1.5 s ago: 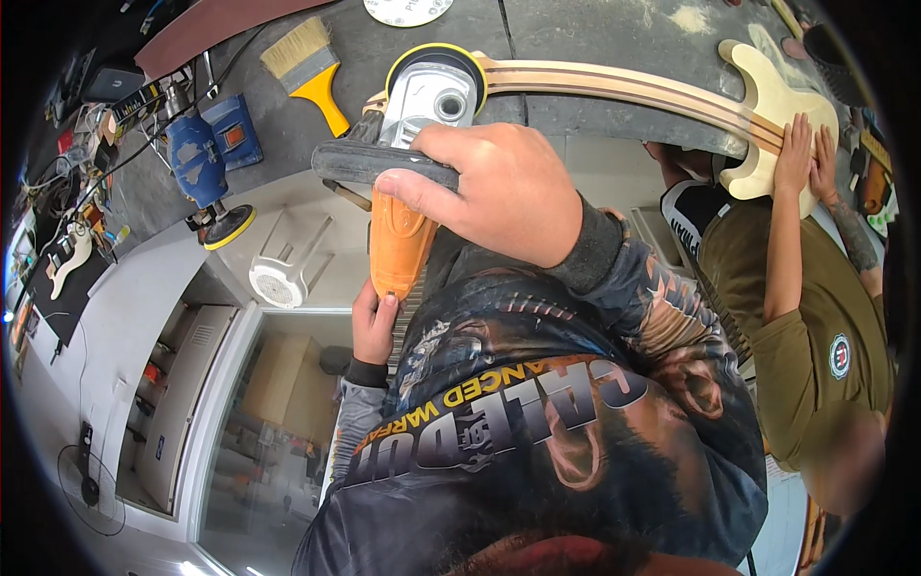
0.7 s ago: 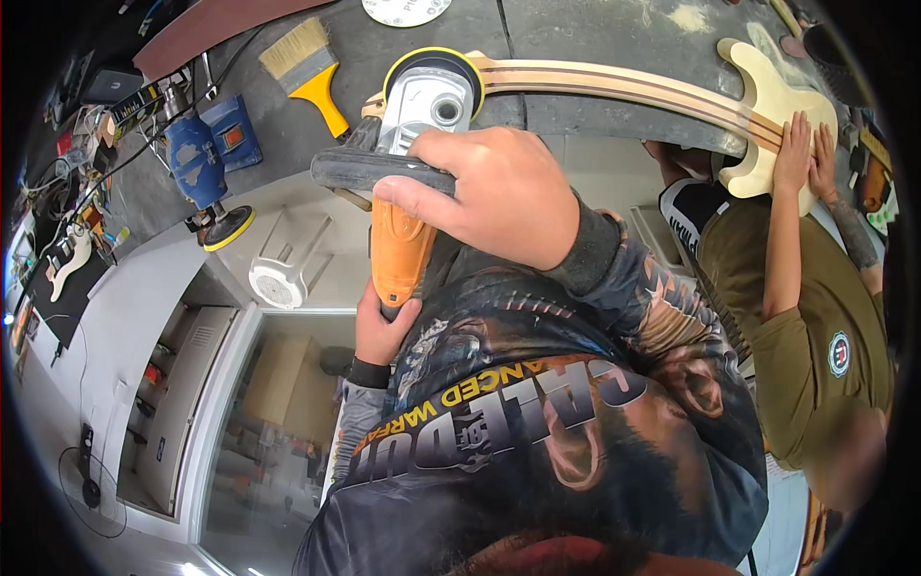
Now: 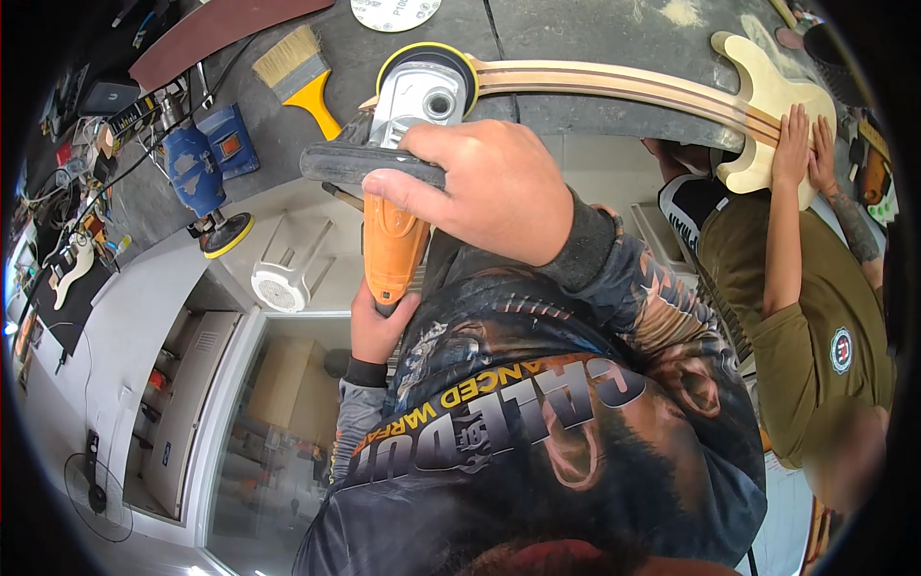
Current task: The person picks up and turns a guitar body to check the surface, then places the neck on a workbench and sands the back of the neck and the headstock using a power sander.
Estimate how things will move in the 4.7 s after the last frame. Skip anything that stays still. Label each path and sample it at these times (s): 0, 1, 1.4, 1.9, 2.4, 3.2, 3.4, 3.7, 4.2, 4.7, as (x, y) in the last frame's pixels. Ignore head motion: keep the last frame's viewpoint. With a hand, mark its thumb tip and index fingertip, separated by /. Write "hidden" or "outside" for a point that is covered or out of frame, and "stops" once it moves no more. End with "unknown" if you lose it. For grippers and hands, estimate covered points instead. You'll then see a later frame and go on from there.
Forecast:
orange power sander: (404, 174) (404, 191) (381, 231) (379, 236) (351, 273) (318, 293) (324, 287) (322, 273) (304, 261) (309, 130)
unfinished wooden guitar: (673, 92) (673, 92) (673, 92) (673, 92) (673, 92) (665, 107) (671, 111) (657, 102) stops
small dark gray pad: hidden hidden hidden hidden hidden hidden hidden hidden (698, 85) (535, 128)
left hand: (409, 291)/(395, 266) (401, 302)/(388, 280) (400, 336)/(378, 311) (402, 338)/(381, 313) (369, 311)/(359, 276) (333, 338)/(343, 283) (340, 339)/(349, 283) (333, 336)/(340, 281) (281, 313)/(334, 258) (266, 170)/(329, 114)
right hand: (379, 190)/(434, 167) (382, 215)/(436, 193) (361, 294)/(403, 262) (353, 306)/(396, 271) (331, 373)/(363, 333) (569, 76)/(553, 54) (574, 62)/(563, 39) outside (708, 51)/(701, 50) (549, 107)/(568, 95)

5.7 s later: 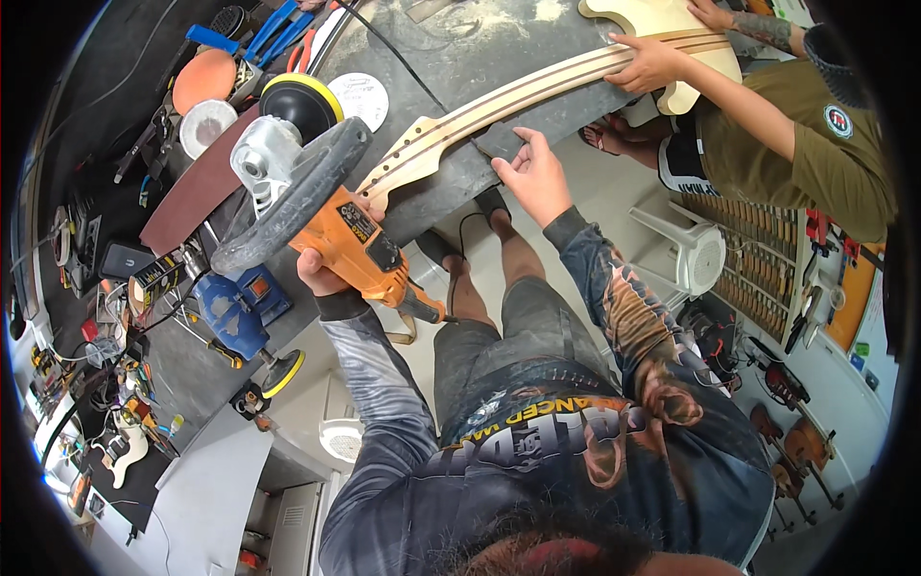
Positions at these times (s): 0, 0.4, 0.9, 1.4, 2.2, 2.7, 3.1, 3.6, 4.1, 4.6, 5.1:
orange power sander: (309, 204) (294, 222) (311, 212) (318, 212) (316, 232) (303, 297) (305, 310) (326, 299) (327, 325) (360, 362) (371, 304)
small dark gray pad: (498, 141) (525, 124) (544, 114) (548, 116) hidden hidden hidden hidden hidden hidden hidden
left hand: (305, 248)/(339, 177) (296, 278)/(326, 194) (313, 258)/(343, 185) (323, 256)/(352, 190) (316, 275)/(337, 203) (310, 342)/(330, 266) (314, 354)/(340, 283) (331, 344)/(336, 300) (336, 369)/(337, 326) (403, 454)/(380, 404) (398, 425)/(379, 399)
right hand: (496, 160)/(519, 130) (510, 127)/(538, 108) (524, 111)/(552, 97) (527, 121)/(555, 101) (499, 70)/(484, 38) (560, 122)/(543, 82) (553, 137)/(547, 87) (548, 126)/(554, 94) (409, 268)/(395, 239) (385, 399)/(383, 371) (380, 326)/(411, 295)

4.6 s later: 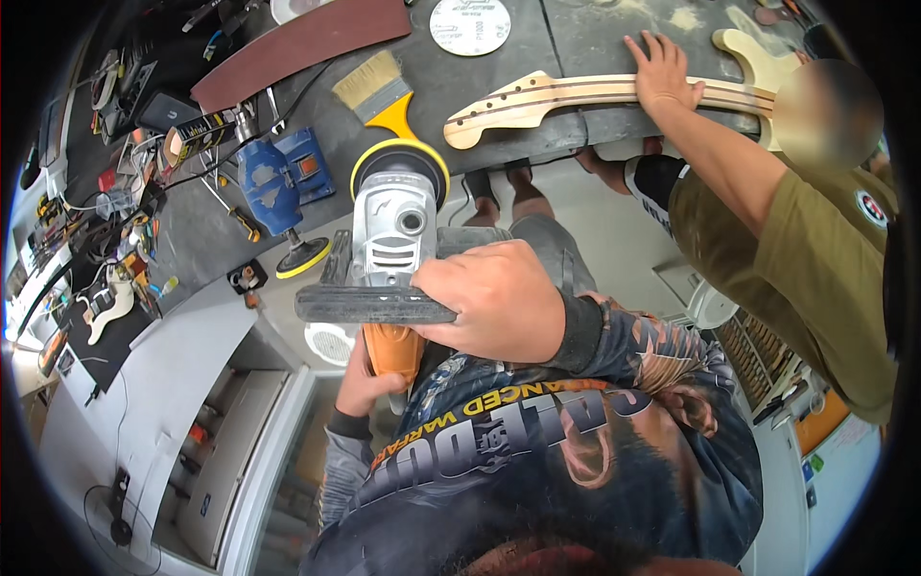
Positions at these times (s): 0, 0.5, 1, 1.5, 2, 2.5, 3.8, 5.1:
orange power sander: (394, 271) (420, 218) (423, 210) (429, 204) (443, 190) (460, 175) (474, 155) (469, 177)
left hand: (402, 373)/(392, 316) (402, 342)/(391, 311) (401, 335)/(390, 305) (403, 333)/(395, 302) (410, 327)/(402, 293) (417, 316)/(410, 281) (421, 302)/(415, 272) (411, 305)/(414, 292)
right hand: (419, 315)/(429, 287) (439, 242)/(477, 223) (442, 239)/(479, 210) (453, 225)/(491, 201) (469, 209)/(510, 187) (492, 187)/(534, 168) (506, 167)/(547, 146) (497, 193)/(539, 176)

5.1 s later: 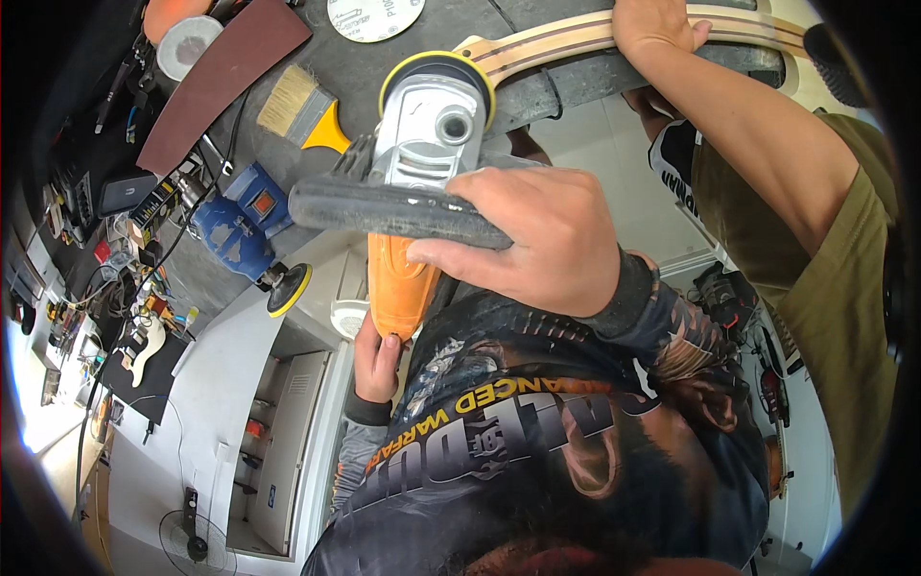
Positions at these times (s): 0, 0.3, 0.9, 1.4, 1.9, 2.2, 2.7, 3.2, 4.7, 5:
orange power sander: (417, 192) (413, 179) (407, 188) (406, 194) (406, 182) (423, 175) (417, 174) (415, 169) (418, 189) (444, 192)
left hand: (391, 330)/(399, 305) (387, 325)/(397, 301) (383, 325)/(397, 306) (398, 330)/(396, 307) (405, 323)/(398, 297) (406, 323)/(400, 293) (403, 322)/(398, 293) (404, 317)/(397, 288) (409, 325)/(401, 295) (432, 328)/(416, 294)
right hand: (422, 249)/(478, 209) (419, 238)/(477, 200) (411, 247)/(471, 207) (415, 252)/(468, 210) (418, 239)/(475, 198) (429, 233)/(489, 190) (423, 230)/(473, 182) (425, 210)/(468, 157) (432, 237)/(469, 187) (454, 231)/(478, 180)

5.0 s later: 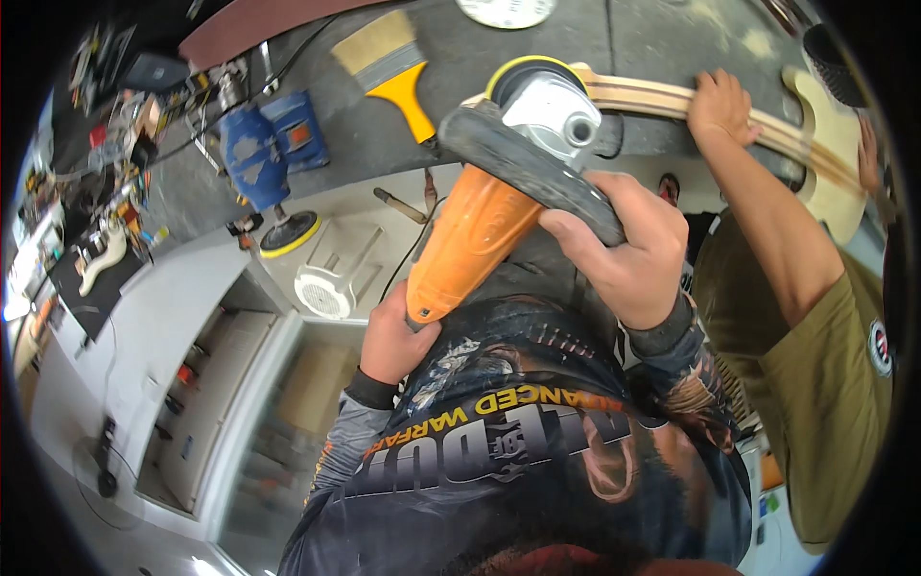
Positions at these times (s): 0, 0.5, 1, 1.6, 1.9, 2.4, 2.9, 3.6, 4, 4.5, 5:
orange power sander: (504, 184) (410, 244) (435, 241) (445, 231) (450, 226) (448, 230) (454, 226) (448, 237) (451, 232) (459, 219) (462, 217)
left hand: (431, 314)/(424, 276) (429, 355)/(416, 331) (451, 351)/(437, 331) (461, 345)/(447, 324) (461, 341)/(448, 320) (463, 345)/(448, 323) (471, 344)/(454, 321) (472, 349)/(452, 325) (474, 348)/(455, 326) (473, 342)/(456, 318) (470, 341)/(456, 318)
right hand: (534, 220)/(573, 184) (393, 296)/(443, 264) (429, 279)/(465, 252) (448, 262)/(477, 236) (454, 257)/(483, 233) (451, 259)/(480, 235) (461, 254)/(487, 231) (453, 267)/(476, 240) (457, 260)/(482, 232) (472, 244)/(499, 219) (475, 244)/(501, 217)

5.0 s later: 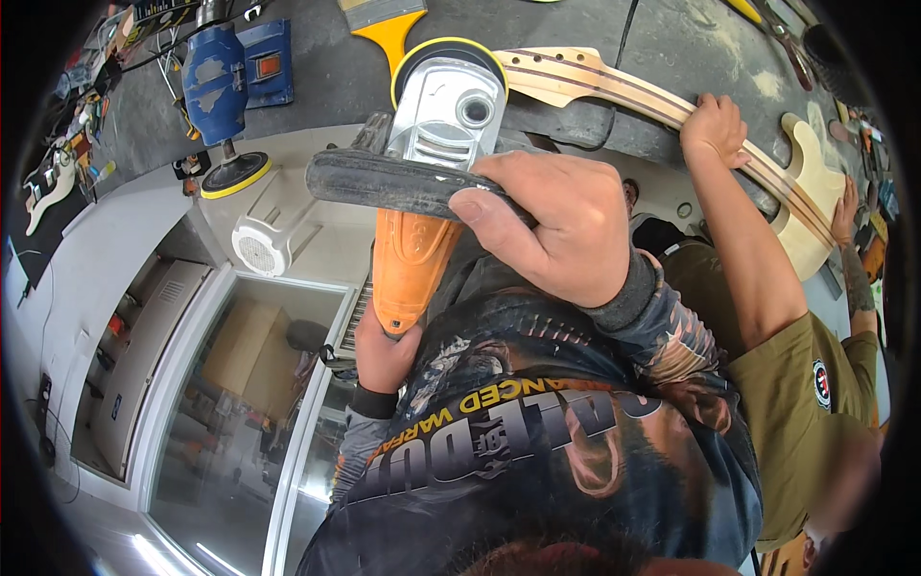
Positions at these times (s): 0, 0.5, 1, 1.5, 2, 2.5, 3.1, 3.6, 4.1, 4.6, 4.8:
orange power sander: (429, 179) (434, 174) (432, 170) (429, 172) (433, 173) (438, 168) (469, 167) (478, 172) (473, 167) (520, 162) (486, 164)
left hand: (412, 314)/(400, 287) (414, 316)/(401, 287) (414, 312)/(402, 286) (414, 313)/(401, 286) (417, 315)/(404, 287) (420, 314)/(407, 287) (433, 307)/(416, 272) (442, 312)/(422, 270) (439, 306)/(424, 272) (459, 299)/(439, 262) (447, 302)/(430, 266)
right hand: (452, 205)/(485, 182) (455, 199)/(490, 181) (453, 196)/(492, 181) (454, 197)/(489, 180) (458, 194)/(495, 184) (460, 191)/(501, 185) (524, 178)/(542, 163) (535, 183)/(549, 168) (523, 185)/(541, 164) (606, 164)/(611, 156) (559, 164)/(568, 154)

